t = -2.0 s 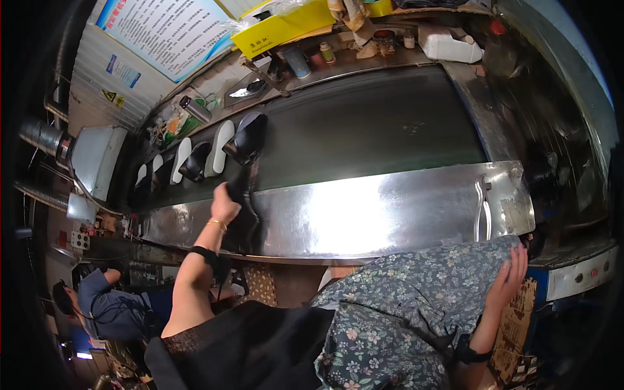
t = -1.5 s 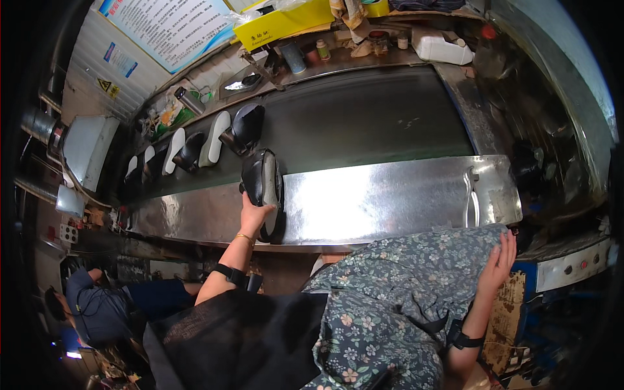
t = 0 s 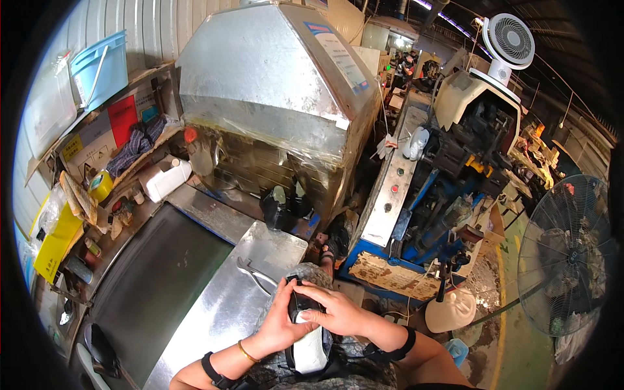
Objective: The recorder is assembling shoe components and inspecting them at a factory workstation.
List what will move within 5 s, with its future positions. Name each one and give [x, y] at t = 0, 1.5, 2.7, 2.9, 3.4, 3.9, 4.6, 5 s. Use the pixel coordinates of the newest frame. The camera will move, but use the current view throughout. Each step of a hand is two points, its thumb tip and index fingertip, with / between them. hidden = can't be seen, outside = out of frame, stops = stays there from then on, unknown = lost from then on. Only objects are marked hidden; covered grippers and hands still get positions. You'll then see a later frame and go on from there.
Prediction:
black leather shoe with white insole: [307, 331] [320, 333] [307, 338] [309, 334] [345, 323] [357, 347] [264, 196] [272, 195]
left hand: [318, 326]/[292, 280] [297, 302]/[299, 281] [314, 303]/[316, 283] [318, 304]/[314, 282] [365, 345]/[364, 307] [252, 292]/[243, 278] [258, 295]/[250, 281] [263, 295]/[253, 280]
right hand: [302, 316]/[297, 285] [325, 337]/[332, 307] [315, 293]/[304, 292] [323, 298]/[308, 287] [375, 302]/[352, 283] [416, 311]/[396, 304] [265, 211]/[262, 192] [268, 207]/[276, 190]

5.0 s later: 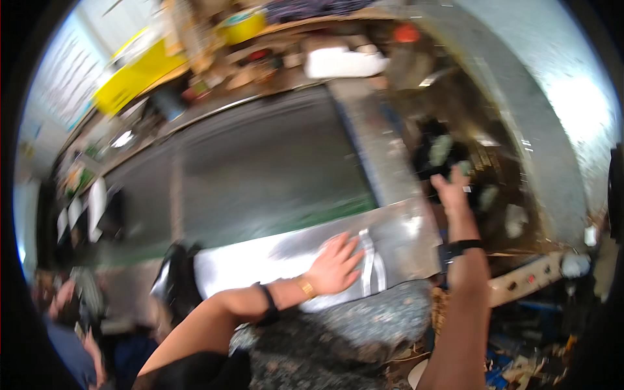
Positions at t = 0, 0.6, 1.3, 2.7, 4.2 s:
black leather shoe with white insole: [178, 280] [179, 285] outside [373, 382] [362, 378]
left hand: [357, 273]/[361, 251] [187, 267]/[175, 249] [376, 386]/[414, 353] [393, 362]/[414, 332] [391, 347]/[371, 338]
right hand: [435, 180]/[454, 168] [391, 353]/[391, 346] [398, 372]/[418, 361] [389, 369]/[405, 357] [367, 365]/[413, 351]

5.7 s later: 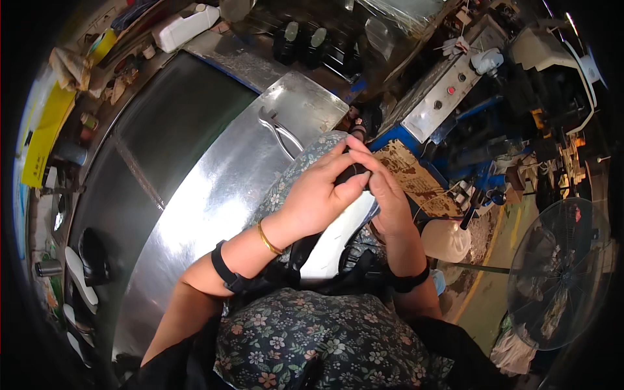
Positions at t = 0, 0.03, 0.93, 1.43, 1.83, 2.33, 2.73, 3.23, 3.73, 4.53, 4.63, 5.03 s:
black leather shoe with white insole: [336, 229] [337, 223] [339, 207] [338, 213] [341, 224] [387, 252] [381, 175] [342, 67] [335, 61] stops
black leather shoe with white insole: hidden hidden hidden [138, 304] [138, 304] [138, 304] [138, 304] [138, 304] [174, 252] [342, 236] [338, 225] [345, 218]
left hand: [362, 174]/[367, 160] [364, 178]/[370, 163] [347, 199]/[363, 142] [347, 223]/[345, 134] [344, 233]/[321, 167] [326, 281]/[362, 274] [287, 195]/[291, 183] [151, 259]/[139, 249] [192, 264]/[178, 219] [370, 222]/[378, 158] [361, 187]/[347, 118] [353, 128]/[364, 140]
right hand: [374, 175]/[355, 157] [366, 175]/[348, 159] [355, 196]/[363, 151] [335, 173]/[355, 141] [345, 169]/[362, 143] [444, 232]/[419, 224] [440, 211]/[435, 185] [348, 81]/[354, 79] [382, 150]/[377, 145] [400, 200]/[401, 182] [376, 194]/[389, 171] [371, 168]/[376, 150]

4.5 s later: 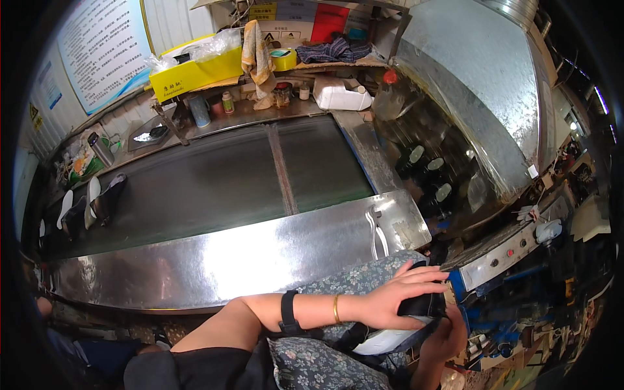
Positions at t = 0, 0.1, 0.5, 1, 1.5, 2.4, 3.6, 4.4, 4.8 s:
black leather shoe with white insole: [400, 320] [403, 311] [399, 314] [406, 319] [405, 305] [406, 313] [401, 304] [415, 298] [417, 300]
left hand: [416, 323]/[445, 282] [425, 296]/[437, 248] [432, 256]/[433, 269] [436, 296]/[448, 264] [417, 287]/[426, 262] [419, 268]/[427, 258] [431, 241]/[435, 255] [435, 281]/[443, 264] [432, 291]/[440, 263]
right hand: [444, 314]/[450, 304] [431, 305]/[445, 294] [434, 288]/[443, 278] [424, 325]/[426, 316] [425, 309]/[404, 301] [401, 322]/[417, 305] [422, 311]/[424, 293] [440, 281]/[444, 264] [431, 292]/[444, 266]

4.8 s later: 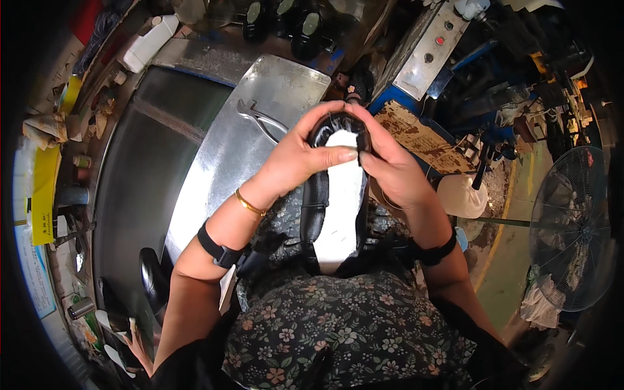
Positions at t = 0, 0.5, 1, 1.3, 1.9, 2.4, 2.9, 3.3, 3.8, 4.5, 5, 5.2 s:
black leather shoe with white insole: [336, 193] [343, 197] [330, 198] [324, 198] [199, 219] [219, 203] [210, 194] [207, 195] [203, 192] [227, 27] [227, 21] [227, 21]
metal lasting pliers: [260, 119] [260, 119] [260, 119] [260, 119] [260, 119] [269, 118] [223, 83] [206, 168] [221, 114] [257, 105] stops
left hand: [355, 157]/[346, 110] [362, 144]/[346, 107] [340, 144]/[328, 110] [330, 140]/[317, 105] [193, 271]/[136, 211] [230, 241]/[188, 220] [222, 236]/[187, 212] [219, 235]/[186, 213] [217, 234]/[179, 210] [209, 39]/[228, 32] [207, 82]/[211, 82] [167, 224]/[145, 215]
right hand: [358, 155]/[355, 110] [359, 173]/[373, 137] [356, 206]/[355, 170] [345, 236]/[361, 190] [251, 182]/[226, 156] [276, 132]/[289, 118] [249, 114]/[256, 134] [228, 175]/[245, 185] [238, 136]/[250, 140] [274, 129]/[279, 122] [265, 121]/[268, 117] [271, 117]/[273, 113]

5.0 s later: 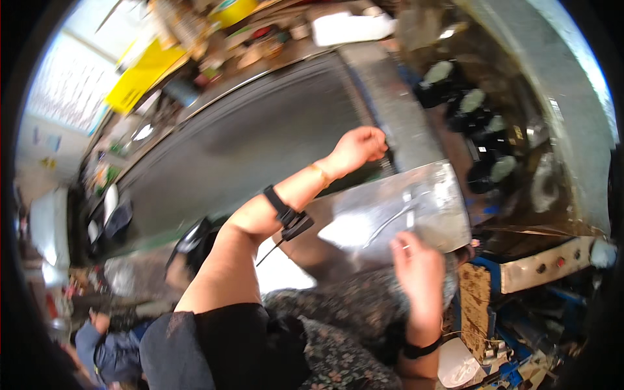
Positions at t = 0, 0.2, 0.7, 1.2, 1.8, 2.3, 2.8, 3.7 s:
black leather shoe with white insole: [190, 251] [190, 251] [224, 283] [359, 389] [368, 379] [386, 362] [404, 343] [374, 359]
left hand: [380, 139]/[382, 137] [243, 215]/[230, 191] [237, 281]/[238, 240] [383, 385]/[438, 337] [399, 364]/[436, 340] [414, 348]/[440, 322] [438, 323]/[458, 296] [367, 347]/[378, 313]
right hand: [396, 243]/[401, 237] [403, 241]/[406, 235] [408, 264]/[412, 253] [401, 360]/[431, 345] [408, 356]/[426, 347] [442, 349]/[418, 331] [444, 332]/[453, 320] [378, 359]/[415, 341]

